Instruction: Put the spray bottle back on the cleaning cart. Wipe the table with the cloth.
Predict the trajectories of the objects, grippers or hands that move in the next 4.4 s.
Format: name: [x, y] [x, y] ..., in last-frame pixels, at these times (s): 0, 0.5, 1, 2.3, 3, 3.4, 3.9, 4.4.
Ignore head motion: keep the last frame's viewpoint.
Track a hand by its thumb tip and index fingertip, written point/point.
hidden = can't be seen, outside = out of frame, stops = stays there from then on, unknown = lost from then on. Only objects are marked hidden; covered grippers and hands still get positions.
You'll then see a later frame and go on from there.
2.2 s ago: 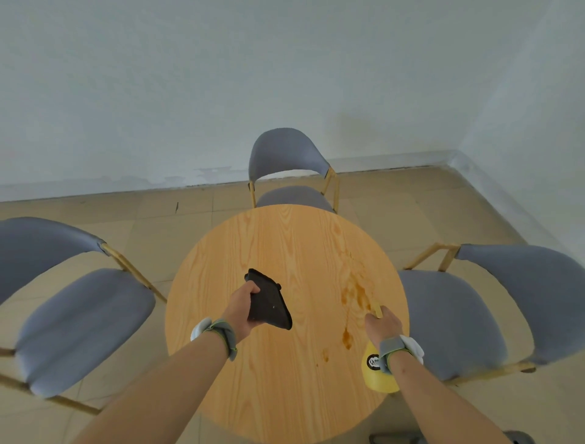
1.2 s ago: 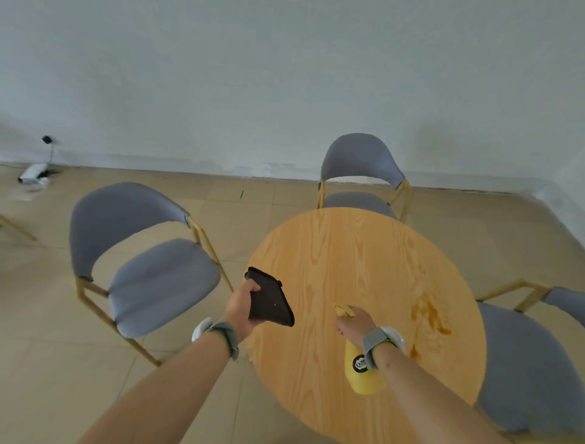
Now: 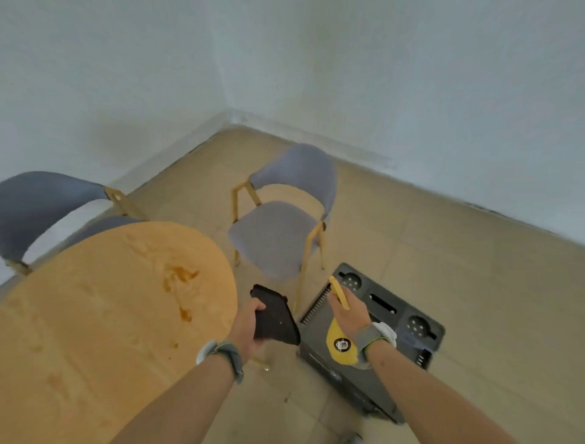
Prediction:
yellow spray bottle: [341, 339] [405, 339] [423, 325] [418, 317] [418, 317] hidden hidden hidden
dark gray cloth with yellow lining: [276, 317] [375, 306] [402, 318] [351, 292] [182, 329] [134, 349] [145, 335] [177, 350]
left hand: [267, 307]/[269, 307] [371, 296]/[371, 297] [399, 311]/[400, 311] [348, 285]/[351, 284] [164, 305]/[175, 315] [128, 344]/[132, 341] [119, 363]/[117, 364] [156, 366]/[142, 358]
right hand: [331, 294]/[328, 299] [408, 301]/[406, 298] [435, 302]/[441, 298] [348, 263]/[347, 263] [172, 302]/[169, 303] [139, 318]/[129, 328] [178, 301]/[168, 311] [195, 325]/[202, 315]

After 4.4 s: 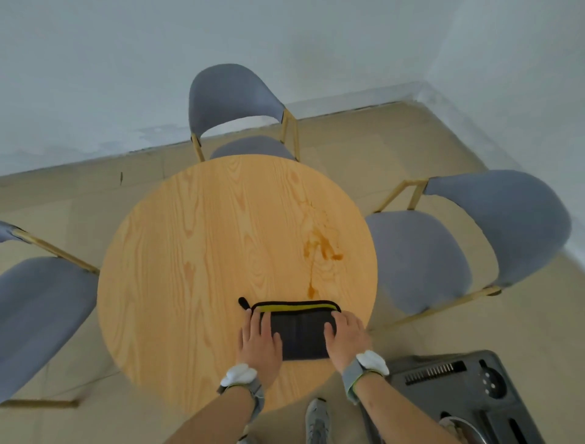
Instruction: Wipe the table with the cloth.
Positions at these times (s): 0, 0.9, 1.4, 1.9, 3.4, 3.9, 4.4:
dark gray cloth with yellow lining: [298, 330] [306, 295] [317, 255] [322, 204] [328, 268] [302, 344] [293, 330]
left hand: [275, 332]/[265, 312] [299, 299]/[287, 279] [312, 257]/[299, 240] [316, 207]/[303, 195] [321, 275]/[306, 259] [293, 351]/[275, 327] [286, 336]/[267, 316]
right hand: [329, 322]/[334, 313] [317, 293]/[333, 276] [326, 251]/[340, 235] [329, 202]/[341, 189] [336, 272]/[348, 252] [312, 346]/[325, 320] [302, 332]/[314, 306]

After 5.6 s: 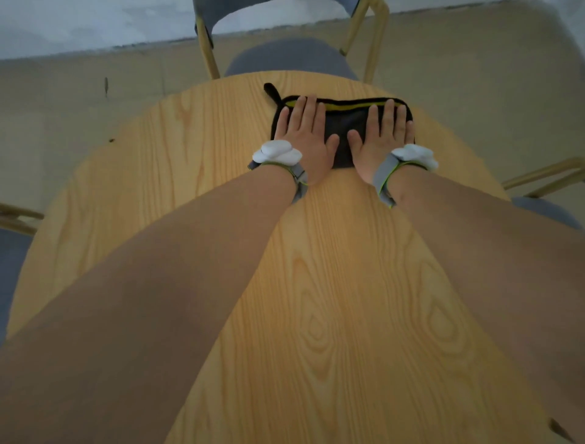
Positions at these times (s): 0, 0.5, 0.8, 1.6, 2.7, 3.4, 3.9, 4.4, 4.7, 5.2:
dark gray cloth with yellow lining: [341, 131] [337, 100] [329, 113] [291, 351] outside [226, 239] [227, 125] [213, 106] [194, 124] [173, 242]
left hand: [331, 135]/[313, 107] [326, 97]/[310, 68] [317, 119]/[297, 94] [273, 364]/[251, 317] outside [208, 249]/[191, 212] [210, 124]/[194, 94] [197, 108]/[185, 82] [175, 130]/[163, 107] [152, 251]/[136, 214]
right hand: [354, 133]/[378, 109] [347, 98]/[370, 76] [343, 116]/[366, 91] [307, 361]/[338, 316] outside [241, 244]/[269, 209] [242, 122]/[268, 94] [218, 102]/[243, 76] [202, 124]/[228, 95] [182, 246]/[211, 209]

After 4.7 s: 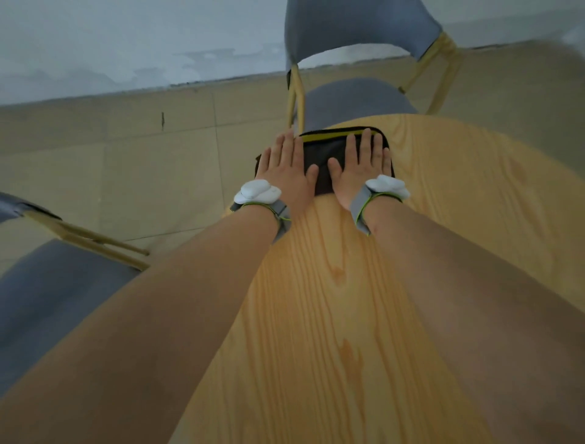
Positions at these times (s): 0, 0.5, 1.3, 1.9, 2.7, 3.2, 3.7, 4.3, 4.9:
dark gray cloth with yellow lining: [323, 160] [321, 272] outside outside [257, 311] [273, 169] [275, 183] [308, 363] outside
left hand: [309, 165]/[290, 144] [306, 280]/[281, 244] outside outside [242, 315]/[214, 279] [258, 173]/[247, 159] [255, 187]/[242, 169] [289, 372]/[264, 327] outside
right hand: [335, 160]/[356, 134] [336, 276]/[358, 240] outside outside [268, 316]/[294, 275] [276, 174]/[297, 148] [277, 189]/[301, 162] [323, 374]/[348, 329] outside

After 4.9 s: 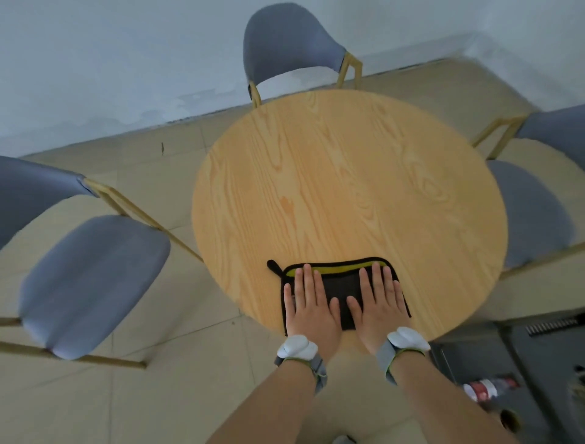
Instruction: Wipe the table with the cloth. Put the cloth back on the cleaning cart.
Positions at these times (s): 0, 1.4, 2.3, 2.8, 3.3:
dark gray cloth with yellow lining: [342, 291] [392, 306] [382, 311] [461, 317] outside
left hand: [332, 298]/[312, 274] [364, 288]/[366, 252] [367, 281]/[359, 272] [460, 286]/[455, 277] outside
right hand: [355, 297]/[371, 270] [416, 298]/[421, 282] [384, 283]/[400, 285] [488, 297]/[498, 307] outside

